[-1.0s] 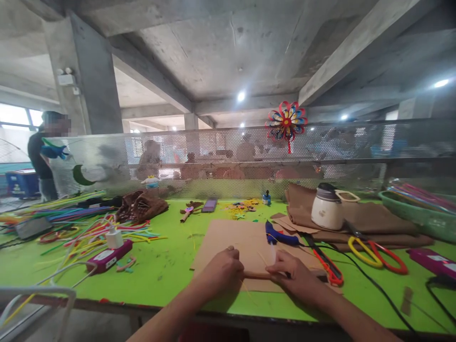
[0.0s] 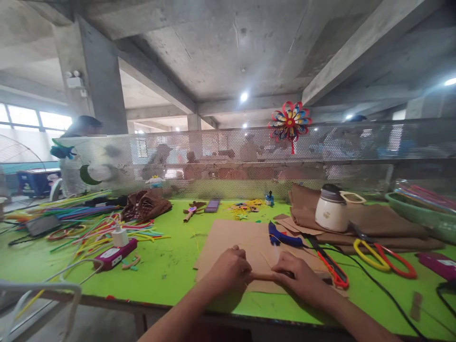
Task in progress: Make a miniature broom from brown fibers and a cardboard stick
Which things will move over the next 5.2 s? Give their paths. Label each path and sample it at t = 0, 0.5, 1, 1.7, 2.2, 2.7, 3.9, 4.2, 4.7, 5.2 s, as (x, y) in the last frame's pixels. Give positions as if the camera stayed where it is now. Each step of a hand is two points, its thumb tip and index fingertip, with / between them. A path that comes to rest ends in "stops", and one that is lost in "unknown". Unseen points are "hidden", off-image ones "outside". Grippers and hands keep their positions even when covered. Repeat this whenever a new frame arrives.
miniature broom with cardboard handle and yellow string: (282, 277) (281, 277) (281, 277) (282, 278) (285, 278) (282, 274) (241, 206) (242, 208) (230, 208) (239, 210)
left hand: (251, 277)/(249, 282) (240, 249)/(250, 246) (244, 243)/(242, 250) (249, 279)/(253, 276) (255, 282)/(256, 277) (257, 279)/(256, 276) (242, 219)/(245, 221) (244, 223)/(248, 223) (236, 218)/(235, 220) (247, 228)/(247, 230)
right hand: (273, 274)/(272, 278) (274, 277)/(279, 284) (273, 277)/(277, 286) (273, 277)/(278, 285) (274, 277)/(278, 284) (279, 271)/(280, 278) (253, 236)/(252, 243) (244, 245)/(239, 242) (246, 284)/(248, 299) (250, 239)/(249, 245)

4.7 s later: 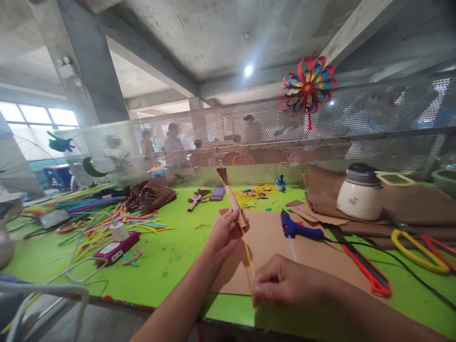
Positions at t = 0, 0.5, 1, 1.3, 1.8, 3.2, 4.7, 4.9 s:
miniature broom with cardboard handle and yellow string: (232, 199) (243, 201) (243, 198) (248, 199) (251, 200) (247, 222) (252, 230) (249, 232)
left hand: (240, 210)/(240, 213) (254, 222)/(254, 225) (252, 220)/(253, 222) (255, 222)/(255, 225) (262, 228)/(262, 228) (254, 221)/(255, 224) (253, 221)/(256, 223) (249, 218)/(253, 218)
right hand: (255, 296)/(257, 312) (258, 236)/(257, 242) (253, 258)/(257, 270) (261, 236)/(260, 245) (256, 241)/(253, 246) (257, 256)/(264, 266) (257, 247)/(253, 245) (254, 254)/(259, 262)

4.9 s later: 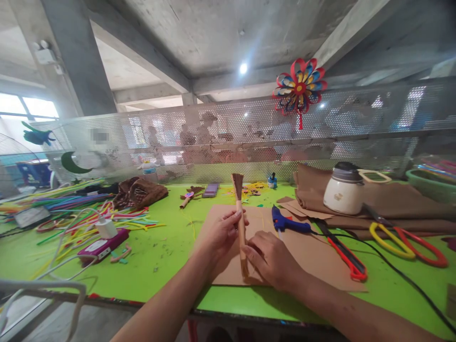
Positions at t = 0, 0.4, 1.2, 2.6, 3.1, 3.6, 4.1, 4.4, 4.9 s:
miniature broom with cardboard handle and yellow string: (241, 226) (233, 221) (221, 202) (232, 205) (239, 209) (239, 209) (237, 212) (235, 210) (233, 210)
left hand: (241, 213)/(245, 214) (234, 211)/(239, 210) (221, 197)/(224, 193) (234, 202)/(237, 201) (242, 203)/(246, 206) (242, 205)/(245, 208) (242, 207)/(244, 210) (238, 205)/(241, 208) (238, 204)/(240, 207)
right hand: (245, 248)/(250, 255) (255, 245)/(248, 243) (231, 233)/(225, 223) (256, 207)/(255, 217) (263, 208)/(262, 218) (262, 210)/(261, 221) (260, 211)/(259, 222) (254, 218)/(251, 228) (256, 221)/(253, 227)

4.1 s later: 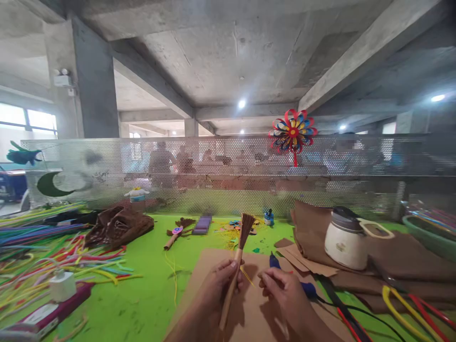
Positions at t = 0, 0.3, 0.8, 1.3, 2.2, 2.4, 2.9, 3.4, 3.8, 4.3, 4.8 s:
miniature broom with cardboard handle and yellow string: (234, 271) (232, 267) (230, 268) (231, 280) (232, 262) (238, 266) (236, 272) (244, 274) (245, 279) (242, 273) (241, 273)
left hand: (240, 265)/(243, 268) (236, 262)/(239, 263) (235, 260)/(237, 263) (234, 266)/(235, 275) (237, 249)/(235, 255) (243, 249)/(241, 256) (239, 259)/(240, 265) (246, 263)/(246, 264) (247, 267)/(249, 267) (245, 263)/(244, 265) (247, 267)/(244, 269)
right hand: (261, 273)/(259, 286) (255, 284)/(251, 295) (257, 287)/(252, 293) (260, 288)/(258, 295) (257, 277)/(258, 287) (259, 272)/(258, 280) (256, 287)/(253, 296) (247, 300)/(245, 314) (243, 315)/(245, 322) (244, 310)/(247, 319) (246, 307)/(240, 310)

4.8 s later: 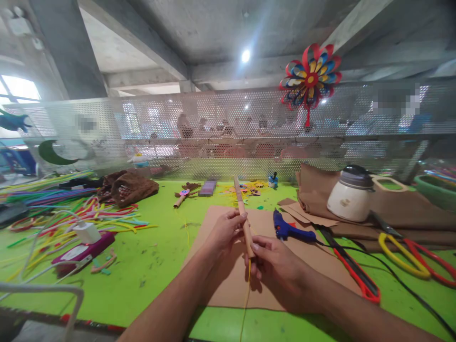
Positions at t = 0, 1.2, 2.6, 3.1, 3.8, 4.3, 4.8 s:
miniature broom with cardboard handle and yellow string: (244, 221) (221, 218) (222, 210) stops
rectangular brown paper sheet: (308, 213) (308, 213) (308, 213) (308, 213) (310, 205) (304, 204) (310, 191)
brown paper scrap: (290, 204) (290, 204) (304, 198) (306, 199) (301, 203) (294, 214) (294, 214)
left hand: (249, 217)/(247, 219) (226, 217)/(220, 209) (237, 214)/(236, 210) (240, 214)/(240, 210) (241, 216)/(242, 213) (241, 216)/(243, 214) (245, 217)/(248, 220)
right hand: (249, 245)/(243, 249) (265, 314)/(244, 278) (310, 199)/(313, 201) (315, 200)/(316, 198) (320, 206)/(330, 206) (308, 213)/(312, 211) (317, 185)/(315, 187)

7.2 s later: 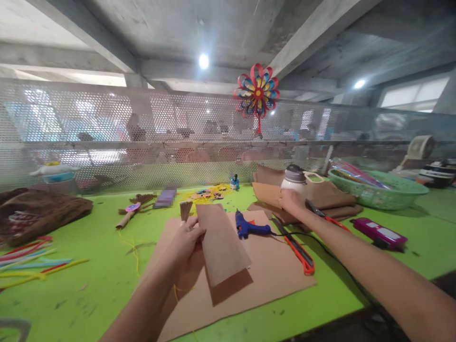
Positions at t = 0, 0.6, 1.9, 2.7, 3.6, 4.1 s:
brown paper scrap: (269, 194) (267, 196) (261, 200) (249, 203) (253, 198) (247, 200)
right hand: (278, 199)/(281, 196) (276, 200)/(281, 199) (263, 211)/(263, 207) (265, 217)/(265, 214) (267, 207)/(263, 203) (273, 207)/(261, 201)

